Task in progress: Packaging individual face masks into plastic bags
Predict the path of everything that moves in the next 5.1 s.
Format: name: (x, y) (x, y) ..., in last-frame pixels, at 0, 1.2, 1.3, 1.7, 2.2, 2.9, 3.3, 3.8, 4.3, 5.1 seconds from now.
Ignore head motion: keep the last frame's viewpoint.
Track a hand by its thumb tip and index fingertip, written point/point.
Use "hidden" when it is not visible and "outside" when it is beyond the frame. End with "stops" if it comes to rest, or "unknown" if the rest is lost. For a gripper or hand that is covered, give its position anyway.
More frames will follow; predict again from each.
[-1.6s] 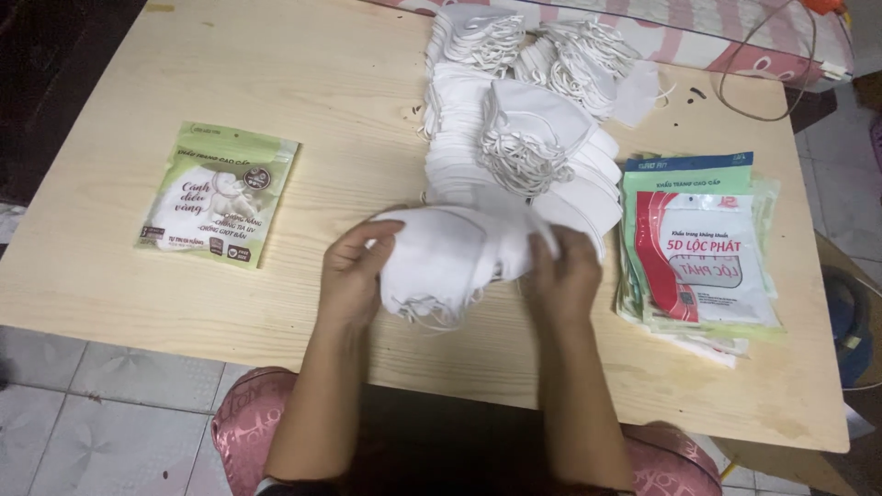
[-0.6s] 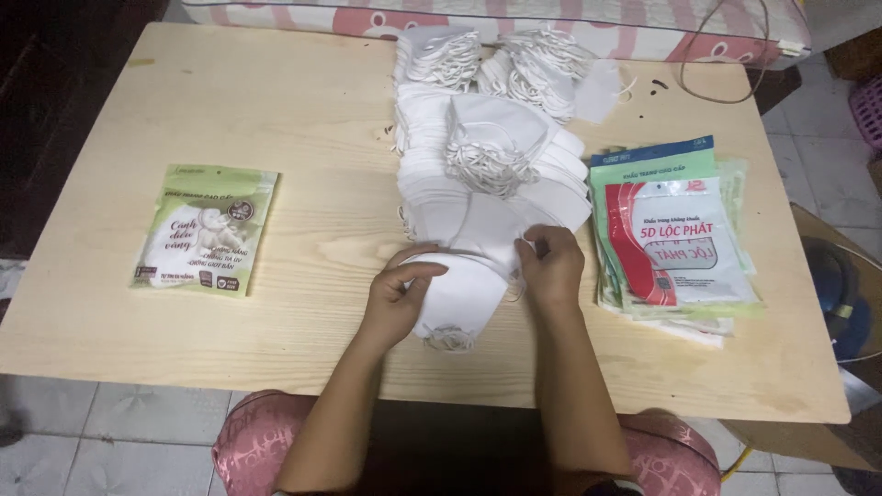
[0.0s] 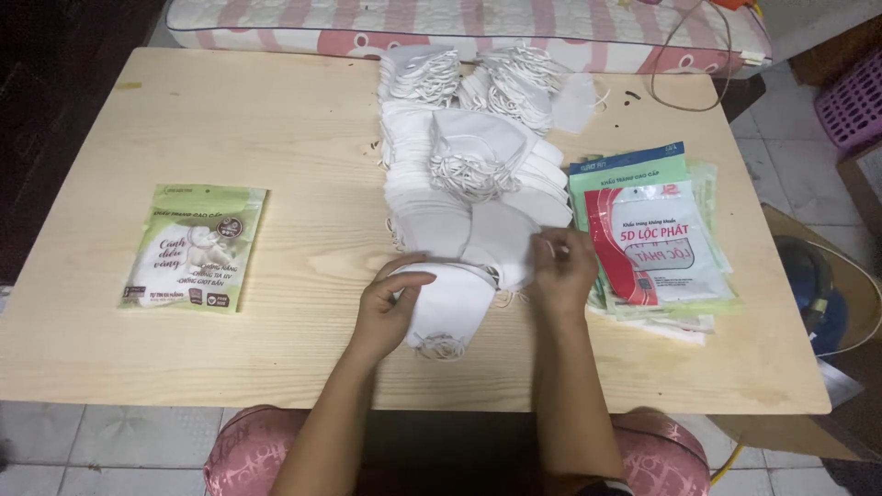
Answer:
stack of white face masks: (446, 309) (443, 301) (443, 299) (450, 282) (463, 272) (469, 274) (470, 276) (442, 298) (446, 325) (353, 295)
white folded face mask: (502, 242) (519, 238) (502, 249) (456, 275) hidden hidden hidden hidden hidden hidden
white folded face mask: hidden hidden hidden (510, 226) (510, 226) (525, 218) (545, 239) (478, 317) (447, 327) hidden
left hand: (417, 282)/(434, 276) (412, 274)/(428, 263) (413, 268)/(428, 257) (432, 246)/(438, 241) (433, 240)/(438, 234) (435, 247)/(440, 240) (435, 250)/(437, 243) (411, 277)/(433, 269) (406, 301)/(431, 291) (295, 286)/(313, 271)
right hand: (537, 238)/(545, 235) (561, 241)/(577, 238) (549, 250)/(565, 242) (478, 265)/(480, 251) (507, 241)/(531, 213) (509, 236)/(507, 223) (583, 242)/(592, 228) (492, 280)/(495, 267) (458, 293)/(455, 286) (485, 250)/(499, 239)

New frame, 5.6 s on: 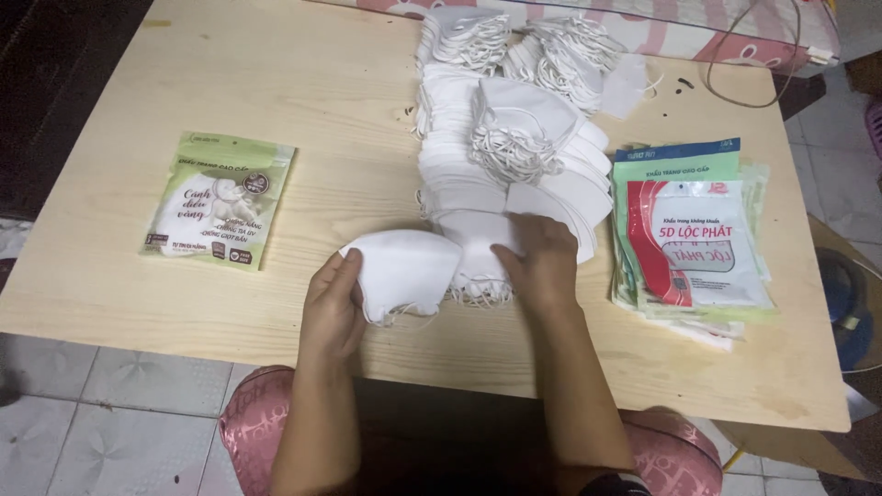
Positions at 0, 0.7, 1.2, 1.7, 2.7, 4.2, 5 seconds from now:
stack of white face masks: (402, 273) (417, 283) (444, 299) (412, 280) (414, 285) (394, 273) (415, 289)
white folded face mask: (482, 245) (464, 288) (448, 300) hidden hidden hidden hidden
white folded face mask: hidden hidden hidden (480, 254) (464, 286) hidden hidden
white folded face mask: hidden hidden hidden hidden hidden (480, 253) (483, 300)
left hand: (354, 251)/(372, 241) (381, 266)/(400, 254) (400, 273)/(420, 260) (367, 262)/(386, 247) (378, 261)/(396, 249) (353, 260)/(362, 238) (387, 267)/(402, 247)
right hand: (496, 246)/(512, 218) (499, 263)/(503, 259) (483, 271)/(486, 266) (489, 246)/(503, 230) (501, 261)/(504, 256) (490, 262)/(510, 211) (517, 271)/(522, 264)

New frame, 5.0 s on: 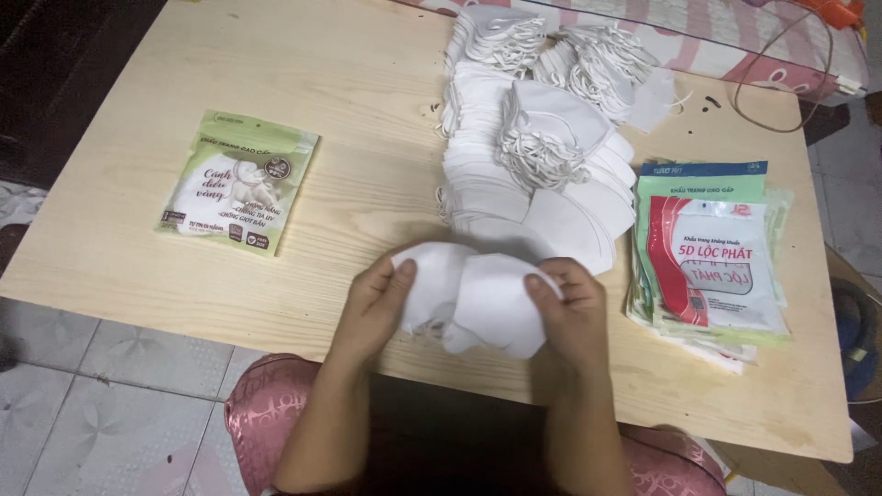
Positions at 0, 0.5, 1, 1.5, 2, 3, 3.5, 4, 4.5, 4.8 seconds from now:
stack of white face masks: (434, 287) (467, 306) (438, 283) (416, 273) (432, 279) (464, 301) (408, 257) (409, 259) (432, 280) (461, 297)
white folded face mask: (502, 303) (474, 306) hidden hidden hidden hidden hidden hidden hidden hidden
white folded face mask: hidden hidden (498, 260) (500, 258) (536, 269) (470, 304) hidden hidden hidden hidden
white folded face mask: hidden hidden hidden hidden hidden hidden (495, 255) (491, 263) (496, 293) (475, 301)
left hand: (409, 263)/(424, 243) (428, 276)/(448, 265) (409, 263)/(422, 240) (379, 256)/(389, 231) (397, 256)/(410, 235) (438, 277)/(448, 255) (361, 248)/(368, 227) (365, 247)/(372, 224) (405, 256)/(415, 238) (422, 264)/(439, 247)
right hand: (538, 276)/(544, 270) (499, 281)/(503, 280) (523, 258)/(528, 252) (516, 265)/(538, 227) (580, 258)/(589, 256) (496, 277)/(502, 274) (503, 267)/(528, 230) (522, 253)/(530, 251) (547, 271)/(549, 266) (509, 270)/(516, 266)

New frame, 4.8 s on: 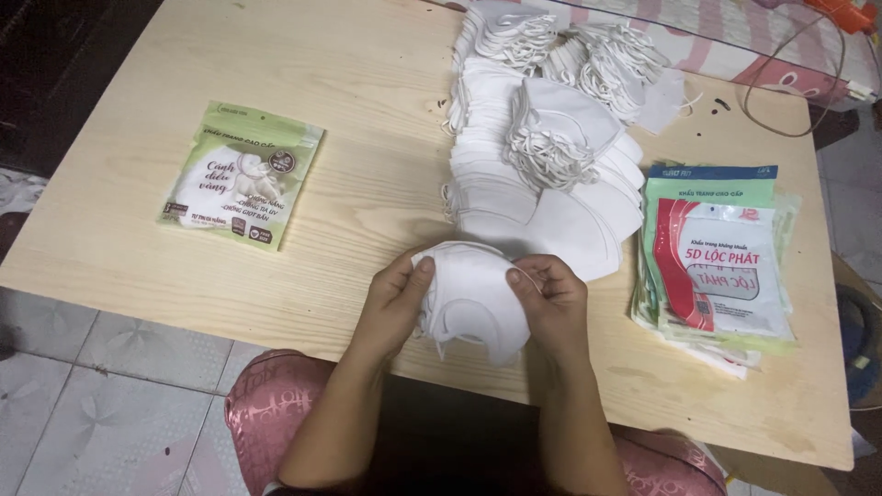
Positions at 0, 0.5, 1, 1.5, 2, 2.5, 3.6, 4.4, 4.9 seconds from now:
stack of white face masks: (466, 296) (468, 299) (446, 287) (469, 300) (472, 301) (410, 254) (458, 288) (443, 263) (407, 247)
white folded face mask: (480, 300) (479, 304) (515, 312) (478, 301) hidden hidden hidden hidden hidden
white folded face mask: hidden hidden hidden hidden hidden (496, 255) (497, 291) hidden hidden
left hand: (428, 262)/(445, 245) (433, 267)/(449, 253) (420, 258)/(434, 241) (440, 270)/(456, 251) (439, 273)/(459, 257) (372, 253)/(371, 225) (433, 261)/(441, 240) (411, 255)/(414, 227) (372, 252)/(363, 221)
right hand: (515, 270)/(521, 266) (512, 272)/(516, 268) (545, 276)/(553, 270) (509, 273)/(518, 273) (507, 272)/(516, 272) (517, 257)/(537, 235) (516, 271)/(525, 267) (522, 254)/(529, 252) (526, 251)/(535, 249)

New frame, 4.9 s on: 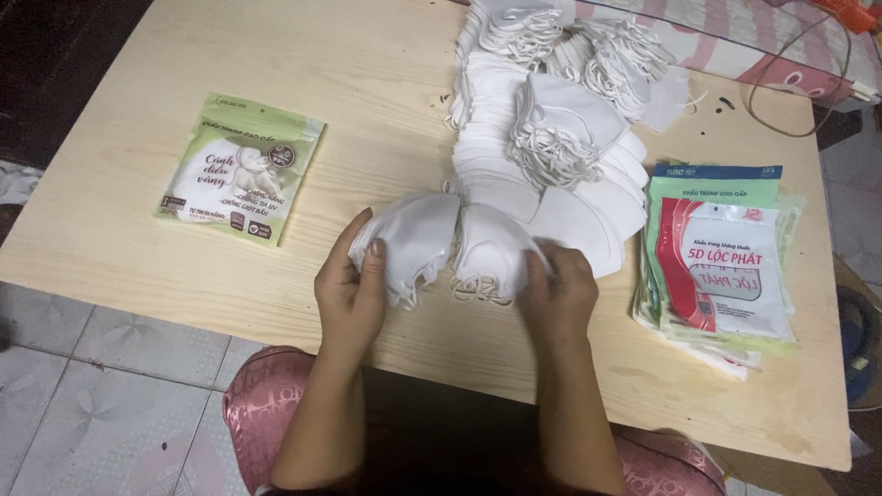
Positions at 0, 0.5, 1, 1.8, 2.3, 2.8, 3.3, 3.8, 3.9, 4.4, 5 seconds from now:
stack of white face masks: (411, 244) (442, 278) (468, 292) (444, 298) (463, 281) (463, 303) (465, 312) (482, 303) (478, 303) (465, 286) (482, 292)
white folded face mask: (493, 251) (503, 281) (479, 292) hidden hidden hidden hidden hidden hidden hidden hidden
left hand: (375, 249)/(366, 216) (416, 254)/(422, 229) (434, 267)/(438, 237) (419, 264)/(404, 215) (419, 234)/(433, 252) (397, 243)/(445, 252) (412, 246)/(460, 254) (408, 250)/(436, 268) (418, 238)/(470, 260) (439, 273)/(442, 244) (434, 251)/(452, 230)
right hand: (529, 249)/(538, 247) (551, 268)/(554, 266) (520, 278)/(524, 279) (482, 284)/(482, 273) (462, 317)/(487, 260) (460, 322)/(483, 264) (466, 321)/(478, 282) (501, 298)/(508, 279) (496, 294)/(499, 282) (562, 275)/(551, 257) (500, 303)/(519, 284)

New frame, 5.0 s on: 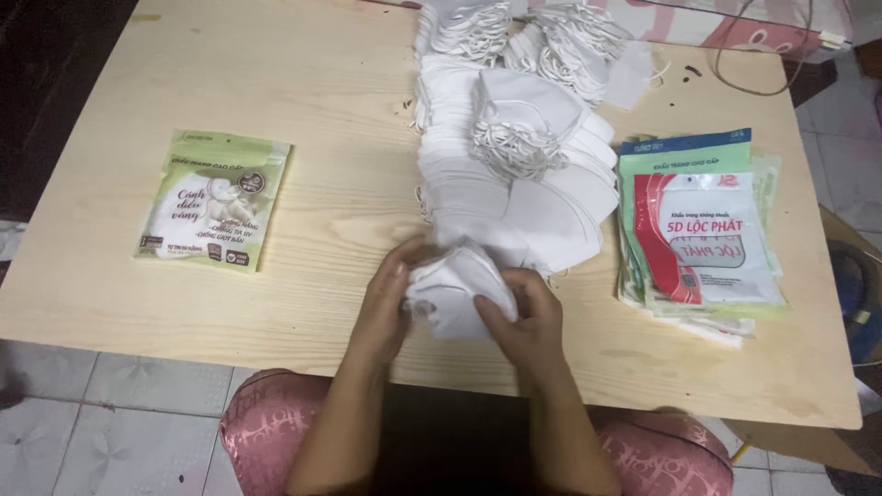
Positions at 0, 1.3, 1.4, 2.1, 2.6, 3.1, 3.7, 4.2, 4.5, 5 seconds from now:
stack of white face masks: (459, 292) (440, 333) stops
left hand: (404, 258)/(424, 234) (410, 262)/(428, 272) (411, 261)/(430, 272) (417, 261)/(432, 271) (414, 261)/(428, 278) stops
right hand: (479, 300)/(496, 280) (451, 332)/(449, 306) (449, 335)/(449, 310) (462, 328)/(454, 301) (468, 322)/(464, 287) (461, 332)/(461, 296) (450, 346)/(454, 304) (458, 326)/(450, 300) (458, 324)/(452, 297) (452, 338)/(453, 309)

